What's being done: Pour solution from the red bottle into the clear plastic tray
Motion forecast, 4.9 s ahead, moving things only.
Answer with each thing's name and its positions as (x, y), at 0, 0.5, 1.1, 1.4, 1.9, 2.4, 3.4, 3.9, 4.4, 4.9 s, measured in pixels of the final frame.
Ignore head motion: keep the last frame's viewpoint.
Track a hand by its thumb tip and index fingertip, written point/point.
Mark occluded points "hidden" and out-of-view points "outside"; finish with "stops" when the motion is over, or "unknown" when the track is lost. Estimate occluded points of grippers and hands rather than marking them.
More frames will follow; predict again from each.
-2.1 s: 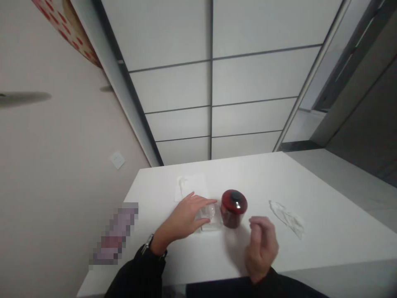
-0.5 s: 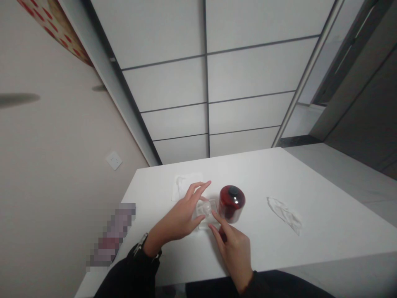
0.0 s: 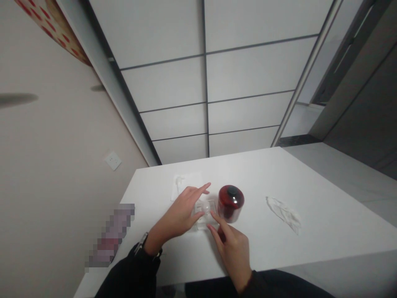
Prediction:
white pump top with tube: (206, 207) (202, 196) (199, 190) (190, 172) (193, 177) (199, 179) stops
left hand: (205, 213)/(214, 186) (205, 200)/(207, 191) (203, 194)/(205, 185) (194, 170)/(194, 166) (198, 174)/(197, 171) (196, 174)/(194, 170) (194, 230)/(186, 197) (193, 229)/(188, 198) stops
right hand: (212, 226)/(212, 214) (212, 226)/(211, 213) (211, 226)/(211, 213) (211, 226)/(212, 212) (211, 226)/(211, 213) (212, 225)/(211, 212) (227, 191)/(229, 188) (233, 193)/(233, 189) (226, 194)/(231, 186) (231, 193)/(225, 190)

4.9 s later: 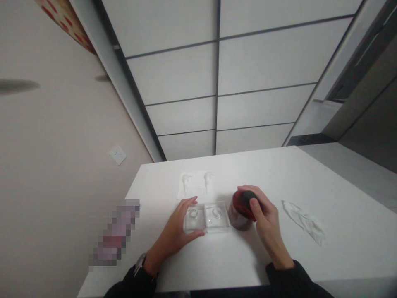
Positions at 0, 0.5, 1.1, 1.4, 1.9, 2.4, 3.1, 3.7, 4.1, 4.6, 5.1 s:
dark red bottle: (241, 210) (244, 211) (243, 216) (242, 216) (243, 215) (246, 215) (246, 215) (246, 215) (246, 215) (251, 245) (222, 252)
black bottle cap: (249, 197) (251, 197) (248, 200) (250, 201) (252, 200) (251, 180) (239, 181) (238, 181) (239, 184) stops
clear square container: (195, 218) (195, 218) (194, 219) (194, 219) (194, 218) (194, 218) (194, 217) (195, 218) (187, 224) (179, 245) (184, 249)
left hand: (201, 231)/(197, 199) (200, 231)/(197, 199) (200, 229)/(197, 201) (200, 230)/(197, 200) (201, 230)/(197, 200) (200, 230)/(195, 197) (197, 230)/(191, 195) (197, 234)/(188, 195) (191, 235)/(182, 209) (183, 259)/(170, 206) (188, 265)/(182, 213)
right hand: (248, 197)/(239, 192) (255, 197)/(241, 192) (250, 200)/(240, 194) (242, 205)/(241, 194) (247, 202)/(242, 189) (248, 183)/(247, 179) (239, 186)/(236, 178) (237, 185)/(233, 172) (270, 206)/(254, 186) (241, 261)/(254, 221) (214, 281)/(220, 229)

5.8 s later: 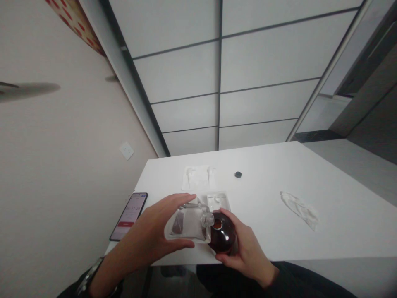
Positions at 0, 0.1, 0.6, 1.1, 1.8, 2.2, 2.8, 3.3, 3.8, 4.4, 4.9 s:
clear square container: (189, 223) (189, 223) (191, 223) (192, 224) (192, 225) (192, 224) (192, 225) (193, 224) (194, 224) (196, 225) (197, 225)
left hand: (191, 241)/(193, 199) (189, 241)/(194, 199) (189, 245)/(202, 199) (190, 244)/(204, 200) (190, 243)/(206, 200) (187, 245)/(207, 202) stops

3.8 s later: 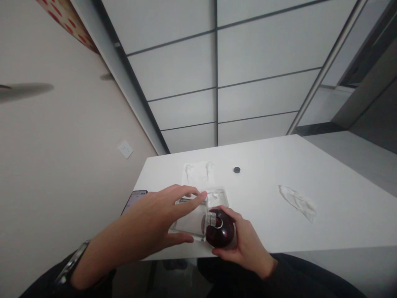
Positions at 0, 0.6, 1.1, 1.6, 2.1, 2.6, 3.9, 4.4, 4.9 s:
clear square container: (190, 219) (192, 220) (194, 220) (195, 220) (197, 221) (198, 222) (207, 224) (207, 222) (205, 221)
left hand: (186, 237)/(205, 199) (185, 235)/(204, 200) (185, 235)/(204, 200) (187, 235)/(204, 200) (186, 236)/(205, 201) (188, 234)/(206, 199) (189, 233)/(212, 202) (192, 235)/(212, 203) (191, 235)/(209, 210)

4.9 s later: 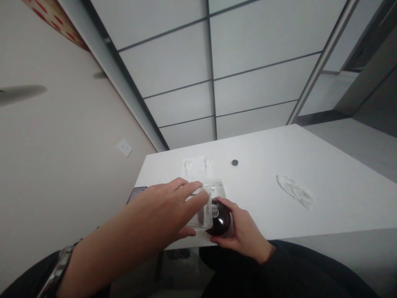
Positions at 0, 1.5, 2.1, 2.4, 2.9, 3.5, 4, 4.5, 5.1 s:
dark red bottle: (221, 219) (223, 220) (225, 221) (225, 220) (228, 222) (228, 224) stops
clear square container: (201, 213) (204, 214) (205, 213) (207, 212) (210, 213) (212, 215) (215, 215) (217, 216) (219, 217)
left hand: (188, 226)/(204, 202) (191, 231)/(211, 208) (196, 234)/(211, 209) (197, 233)/(212, 211) (208, 236)/(221, 210) (215, 238)/(228, 210) (215, 232)/(224, 210) (216, 233)/(225, 210) (217, 233)/(225, 214)

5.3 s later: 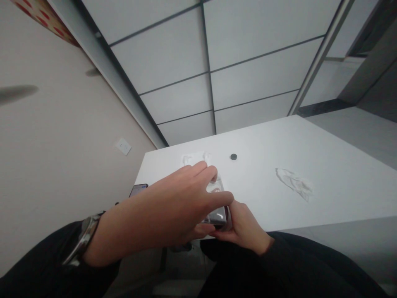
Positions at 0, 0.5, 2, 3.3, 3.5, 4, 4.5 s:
dark red bottle: (228, 219) (229, 220) (229, 224) (229, 222) (219, 216) stops
clear square container: (215, 213) (216, 212) (224, 217) (221, 213) (198, 205) (181, 205) (184, 206)
left hand: (211, 227)/(220, 208) (211, 228)/(225, 206) (212, 222)/(225, 203) (209, 222)/(221, 205) (198, 220)/(211, 202) (192, 227)/(189, 190) (173, 224)/(174, 185)

